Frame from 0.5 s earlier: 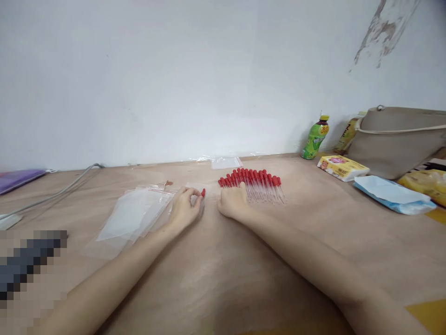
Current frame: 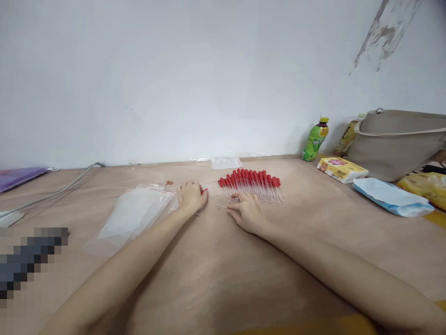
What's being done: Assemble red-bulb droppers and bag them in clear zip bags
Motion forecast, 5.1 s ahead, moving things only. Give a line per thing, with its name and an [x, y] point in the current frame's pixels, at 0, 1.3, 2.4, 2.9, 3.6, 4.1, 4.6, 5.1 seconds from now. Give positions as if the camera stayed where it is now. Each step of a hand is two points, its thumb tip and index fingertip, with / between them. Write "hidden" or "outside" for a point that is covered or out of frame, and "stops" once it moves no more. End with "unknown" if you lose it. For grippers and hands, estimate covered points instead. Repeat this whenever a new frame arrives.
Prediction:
red rubber bulb: [204, 192] [215, 225] [214, 224] [215, 222] hidden hidden hidden hidden
clear dropper tube: [229, 206] [226, 223] [226, 224] [226, 221] [234, 193] [232, 195] hidden hidden
small clear zip bag: [178, 202] [178, 202] [178, 202] [178, 202] [178, 202] [196, 197] [209, 212] [217, 226]
left hand: [207, 190]/[202, 193] [217, 226]/[220, 226] [218, 228]/[221, 224] [218, 224]/[220, 225] [212, 224]/[207, 209] [203, 214]/[200, 203] [214, 228]/[219, 217] [216, 240]/[222, 220]
right hand: [229, 210]/[227, 209] [236, 221]/[230, 223] [232, 222]/[232, 227] [233, 221]/[234, 224] [235, 182]/[238, 188] [230, 183]/[236, 189] [231, 227]/[227, 219] [243, 234]/[229, 234]

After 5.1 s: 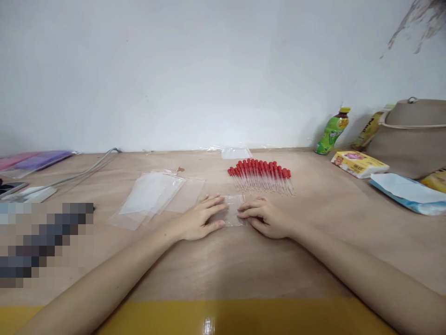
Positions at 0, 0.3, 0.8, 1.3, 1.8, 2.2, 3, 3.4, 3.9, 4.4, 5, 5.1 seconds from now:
small clear zip bag: [224, 211] [223, 214] [225, 213] [226, 211] [225, 213] [229, 213] [233, 215] [234, 215] [235, 214] [237, 214] stops
red-bulb dropper: hidden hidden hidden hidden hidden hidden [244, 166] [243, 165] [272, 191] [255, 209] [245, 220] [245, 220]
left hand: [224, 223]/[230, 205] [225, 232]/[236, 215] [224, 234]/[235, 216] unknown
right hand: [250, 219]/[237, 219] [251, 219]/[244, 205] [250, 220]/[242, 210] [251, 224]/[242, 214] [254, 245]/[235, 218] [259, 242]/[239, 218] [238, 160]/[241, 159] [240, 154]/[241, 156] [278, 176]/[280, 183] [260, 212]/[261, 207] [257, 223]/[252, 205] [259, 222]/[251, 202]

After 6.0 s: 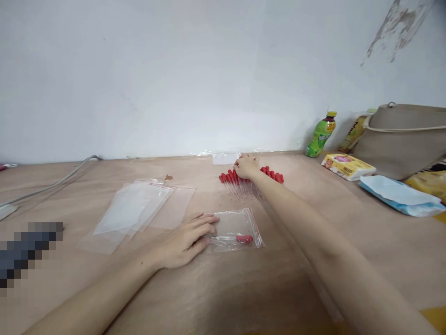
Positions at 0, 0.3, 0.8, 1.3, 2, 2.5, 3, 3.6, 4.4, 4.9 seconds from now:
red-bulb dropper: [237, 170] [242, 170] [272, 204] [247, 229] [240, 233] stops
red-bulb dropper: hidden hidden hidden hidden hidden [242, 169] [271, 185] [256, 218] [239, 228] [237, 227]
left hand: [208, 239]/[215, 239] [208, 239]/[215, 240] [210, 238]/[217, 238] [211, 241]/[222, 221] [212, 242]/[225, 228] [212, 243]/[225, 230] [213, 242]/[227, 229] [214, 245]/[224, 217] [214, 245]/[224, 217] [216, 252]/[227, 225]
right hand: [235, 166]/[234, 167] [240, 159]/[238, 162] [279, 190]/[278, 191] [255, 229]/[254, 227] [262, 183]/[262, 184] [237, 168]/[239, 168] [271, 172]/[275, 172] [260, 220]/[262, 216] [253, 235]/[251, 224] [261, 196]/[261, 197]

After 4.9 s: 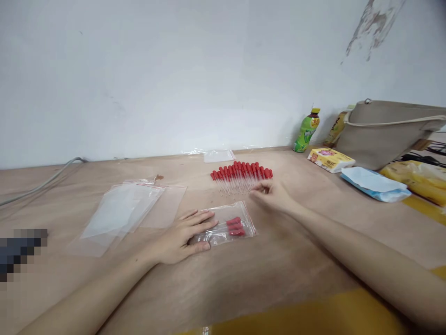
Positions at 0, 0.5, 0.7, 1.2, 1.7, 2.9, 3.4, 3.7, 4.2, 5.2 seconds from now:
red-bulb dropper: hidden [242, 165] [241, 167] [267, 179] [246, 206] [227, 218] stops
red-bulb dropper: hidden hidden hidden hidden hidden hidden [250, 169] [251, 167] [264, 178] [245, 210]
right hand: [252, 192]/[251, 193] [240, 162]/[239, 164] [239, 162]/[240, 164] [271, 164]/[275, 165] [253, 202]/[257, 200] [249, 203]/[245, 203] [249, 165]/[249, 162] [247, 164]/[247, 164] [268, 163]/[272, 168] [249, 210]/[251, 207]

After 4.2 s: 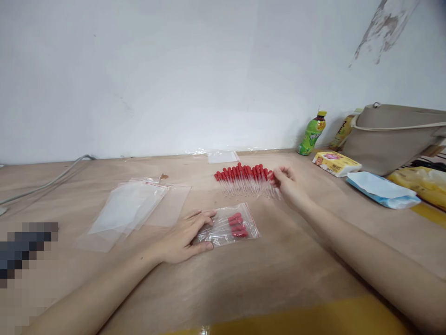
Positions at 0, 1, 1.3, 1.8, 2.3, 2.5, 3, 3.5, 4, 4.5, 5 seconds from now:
small clear zip bag: [229, 225] [229, 225] [229, 224] [229, 224] [226, 224] [222, 224] [209, 209] [201, 186] stops
small clear zip bag: [170, 206] [170, 206] [170, 206] [170, 206] [170, 206] [170, 206] [170, 206] [170, 206] [175, 195] [234, 222] [234, 226]
red-bulb dropper: [269, 180] [249, 211] [236, 215] [229, 215] [229, 215] [229, 215] hidden hidden hidden hidden hidden
left hand: [211, 246]/[214, 227] [211, 246]/[218, 217] [211, 246]/[219, 217] [212, 246]/[221, 217] [201, 225]/[216, 214] [206, 223]/[213, 214] [213, 233]/[225, 218] [196, 199]/[206, 189] [179, 203]/[176, 200] [207, 231]/[221, 219] [215, 242]/[228, 224]
right hand: [273, 166]/[277, 171] [252, 211]/[254, 209] [245, 213]/[245, 210] [241, 211]/[234, 214] [253, 219]/[242, 216] [247, 231]/[236, 223] [242, 241]/[232, 227] [243, 235]/[235, 228] [242, 235]/[235, 227] [251, 213]/[244, 208] [256, 224]/[253, 223]

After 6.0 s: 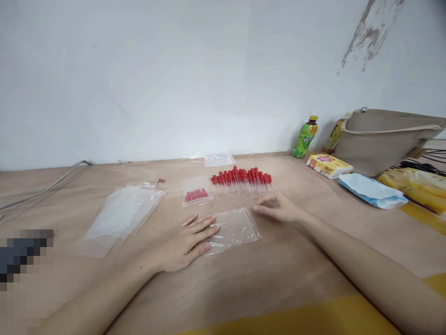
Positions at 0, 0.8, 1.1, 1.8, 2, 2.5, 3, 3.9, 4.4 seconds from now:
red-bulb dropper: hidden [260, 171] [265, 193] [252, 225] [252, 221] [241, 228] [239, 231] [238, 236] [238, 236]
right hand: [256, 207]/[254, 210] [259, 161]/[261, 164] [269, 179]/[273, 183] [261, 226]/[260, 221] [258, 223]/[258, 219] [249, 224]/[245, 228] [245, 229]/[243, 228] [252, 208]/[253, 206] [251, 169]/[253, 170]

